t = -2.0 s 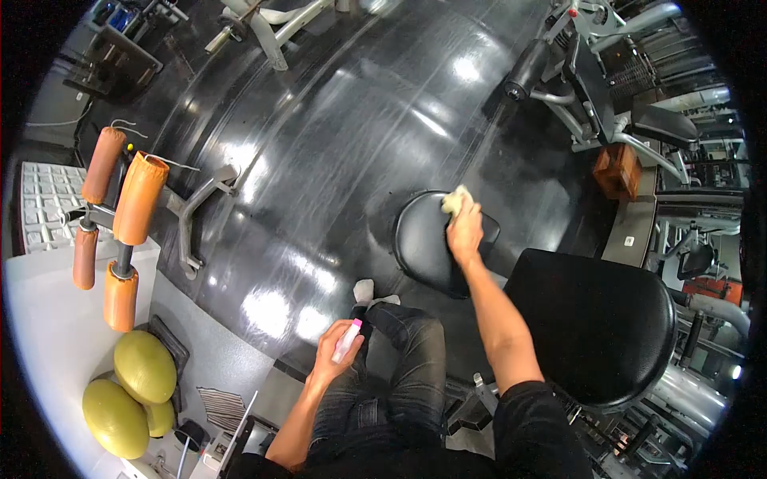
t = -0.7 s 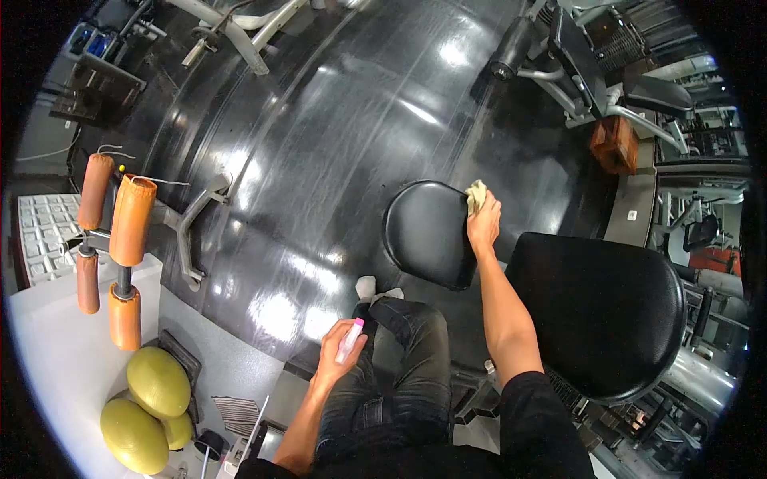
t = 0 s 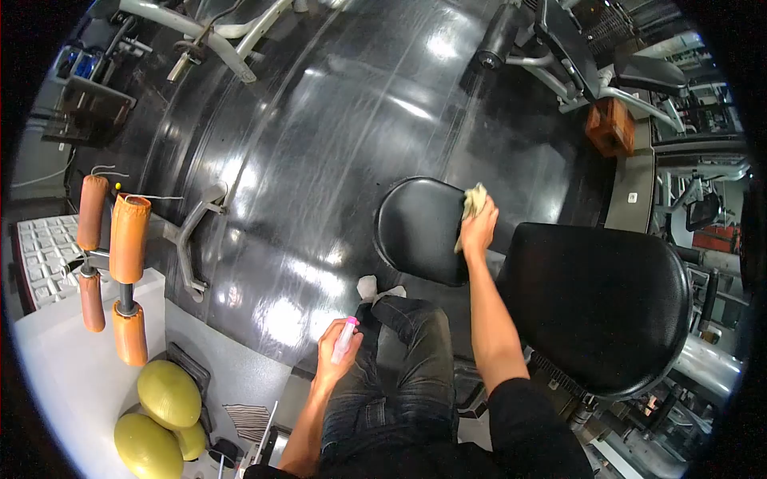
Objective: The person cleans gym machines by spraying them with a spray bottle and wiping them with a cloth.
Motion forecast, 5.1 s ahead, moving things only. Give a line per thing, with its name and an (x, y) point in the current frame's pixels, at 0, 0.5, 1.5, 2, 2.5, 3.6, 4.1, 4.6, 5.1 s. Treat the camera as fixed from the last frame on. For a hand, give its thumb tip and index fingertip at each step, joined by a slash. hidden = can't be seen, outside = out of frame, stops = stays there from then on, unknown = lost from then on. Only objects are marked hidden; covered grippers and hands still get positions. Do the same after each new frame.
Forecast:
spray bottle with pink nozzle: (344, 339) (353, 339) (369, 327) (374, 323) (364, 324) (362, 324) (353, 328) (335, 332) (321, 336)
beige cleaning cloth: (473, 202) (456, 264) (485, 230) (425, 186) (466, 193) (452, 298) (363, 273) (452, 292) (390, 272)
left hand: (359, 336)/(355, 330) (367, 336)/(362, 327) (382, 329)/(380, 321) (388, 323)/(386, 315) (378, 323)/(376, 314) (373, 322)/(372, 313) (369, 327)/(367, 320) (350, 329)/(346, 324) (334, 334)/(329, 330)
right hand: (472, 216)/(488, 196) (452, 280)/(467, 259) (481, 229)/(498, 223) (419, 197)/(424, 174) (467, 195)/(472, 181) (454, 297)/(471, 289) (383, 269)/(399, 274) (449, 285)/(459, 292) (393, 269)/(400, 272)

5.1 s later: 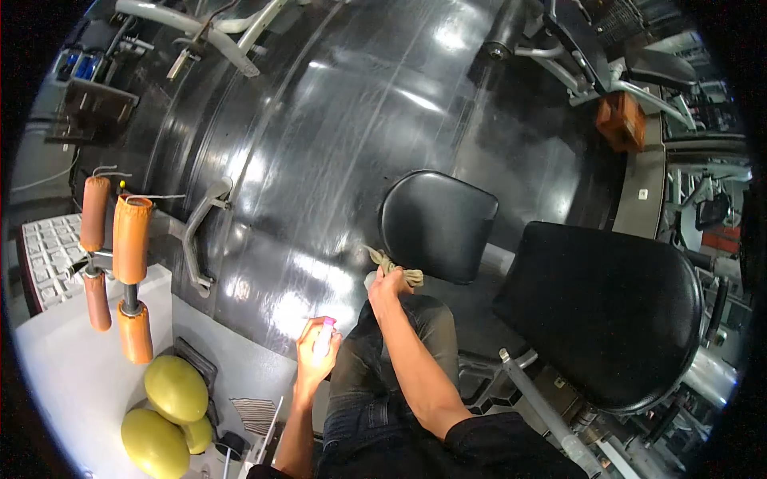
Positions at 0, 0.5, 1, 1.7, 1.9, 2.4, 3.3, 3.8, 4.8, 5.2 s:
spray bottle with pink nozzle: (324, 338) (313, 349) (313, 355) (317, 339) (321, 332) (327, 333) (342, 334) (355, 325) (302, 338) (270, 363)
beige cleaning cloth: (395, 269) (317, 258) (377, 224) (483, 185) (492, 192) (375, 183) (495, 222) (465, 284) (399, 280) (400, 278)
left hand: (337, 335)/(332, 332) (326, 342)/(319, 339) (326, 348)/(316, 344) (330, 331)/(323, 326) (335, 326)/(329, 319) (342, 327)/(336, 322) (356, 334)/(353, 327) (370, 325)/(369, 315) (318, 332)/(318, 329) (295, 362)/(273, 347)
right hand: (398, 267)/(406, 269) (335, 264)/(324, 250) (371, 223)/(375, 216) (482, 190)/(492, 188) (495, 200)/(502, 200) (386, 185)/(377, 175) (500, 222)/(493, 223) (477, 285)/(482, 279) (398, 278)/(378, 271) (412, 279)/(415, 255)

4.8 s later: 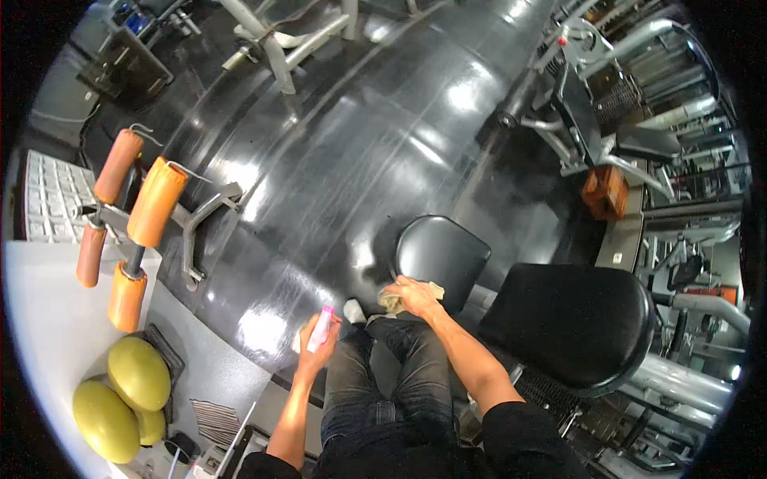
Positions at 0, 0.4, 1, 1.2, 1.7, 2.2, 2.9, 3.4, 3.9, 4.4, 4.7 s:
spray bottle with pink nozzle: (320, 328) (294, 340) (232, 262) (252, 187) (354, 49) (425, 7) (505, 11) (564, 39) (595, 62) (621, 85) (630, 104)
beige cleaning cloth: (401, 298) (415, 287) (447, 224) (451, 171) (477, 95) (512, 57) (555, 57) (591, 76) (618, 89) (629, 111) (634, 114)
left hand: (336, 324)/(336, 322) (320, 342)/(302, 325) (266, 272)/(241, 232) (280, 199)/(274, 164) (376, 51)/(375, 45) (440, 12)/(441, 11) (510, 18)/(515, 14) (568, 45)/(571, 42) (599, 67)/(600, 66) (625, 91)/(625, 88) (633, 108)/(632, 105)
right hand: (401, 297)/(385, 287) (425, 288)/(429, 271) (462, 226)/(464, 207) (466, 176)/(469, 160) (488, 98)/(492, 91) (521, 57)/(528, 59) (568, 62)/(561, 60) (602, 78)/(595, 76) (620, 87)/(616, 86) (633, 109)/(629, 108) (637, 113)/(634, 109)

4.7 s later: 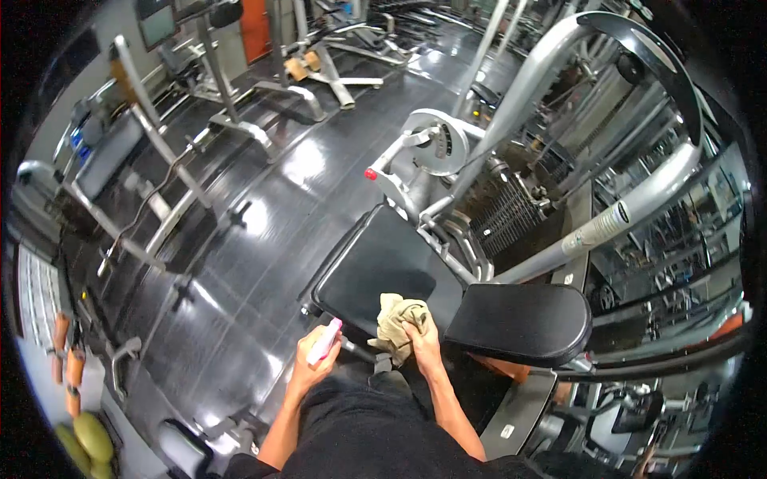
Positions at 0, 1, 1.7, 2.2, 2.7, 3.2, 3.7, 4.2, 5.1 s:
spray bottle with pink nozzle: (325, 341) (443, 456) (510, 432) (554, 395) (552, 378) (546, 380) (542, 393) (539, 398) (532, 402)
beige cleaning cloth: (398, 325) (488, 382) (579, 368) (604, 326) (608, 319) (547, 339) (552, 342) (549, 340) (544, 337)
left hand: (339, 344)/(339, 337) (452, 449)/(451, 446) (516, 428)/(517, 424) (562, 395)/(558, 389) (556, 380)/(552, 377) (553, 380)/(547, 378) (550, 390)/(544, 391) (547, 395)/(541, 395) (540, 400)/(534, 401)
right hand: (404, 323)/(409, 308) (489, 384)/(489, 360) (581, 363)/(582, 354) (613, 320)/(609, 309) (616, 312)/(614, 303) (549, 343)/(550, 327) (554, 347)/(555, 329) (548, 321)/(550, 311) (552, 341)/(544, 338)

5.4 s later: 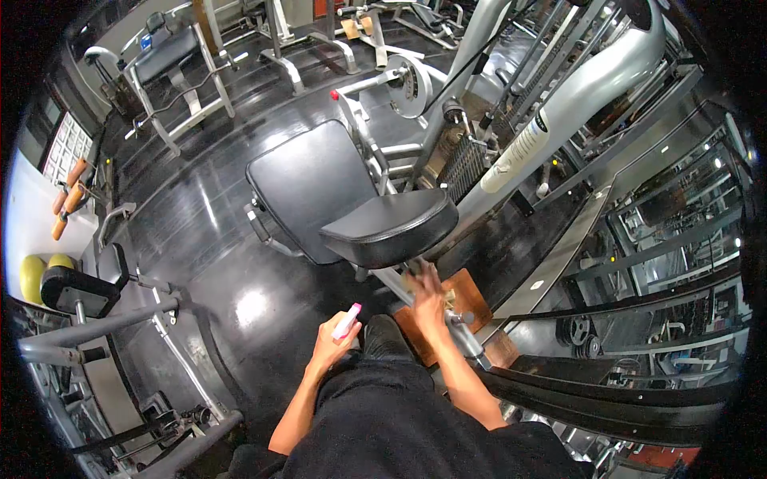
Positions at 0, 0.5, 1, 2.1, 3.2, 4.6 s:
spray bottle with pink nozzle: (348, 320) (342, 322) (333, 331) (339, 331) (376, 316) (387, 297)
beige cleaning cloth: (443, 299) hidden hidden (442, 352) (449, 319) (425, 237)
left hand: (359, 324)/(354, 323) (354, 326)/(350, 325) (346, 333)/(341, 332) (350, 334)/(345, 331) (395, 317)/(390, 308) (408, 293)/(402, 289)
right hand: (423, 288)/(414, 271) (391, 286)/(381, 273) (394, 282)/(393, 274) (428, 334)/(430, 333) (455, 306)/(446, 304) (415, 260)/(416, 245)

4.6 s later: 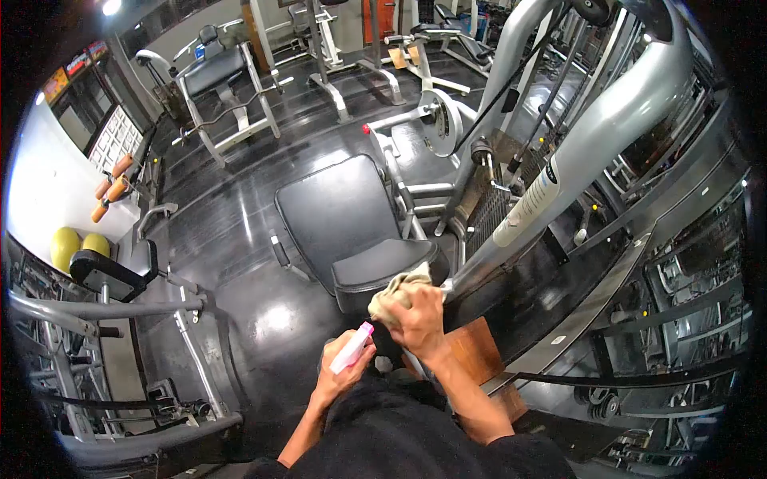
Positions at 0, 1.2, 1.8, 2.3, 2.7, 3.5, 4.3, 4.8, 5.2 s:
spray bottle with pink nozzle: (351, 347) (327, 362) (335, 360) (341, 353) (345, 354) (303, 378) (339, 363) stops
beige cleaning cloth: (398, 296) (414, 285) (418, 251) (417, 258) (427, 245) (354, 291) (426, 245) (419, 237) (422, 250)
left hand: (374, 347)/(368, 342) (348, 357)/(344, 353) (355, 358)/(351, 355) (362, 350)/(358, 348) (366, 351)/(362, 347) (315, 362)/(313, 361) (359, 353)/(356, 348) stops
right hand: (386, 317)/(385, 303) (434, 251)/(438, 245) (431, 260)/(430, 247) (425, 275)/(420, 261) (439, 261)/(433, 248) (330, 317)/(328, 302) (443, 256)/(439, 240) (431, 244)/(424, 239) (438, 273)/(424, 261)

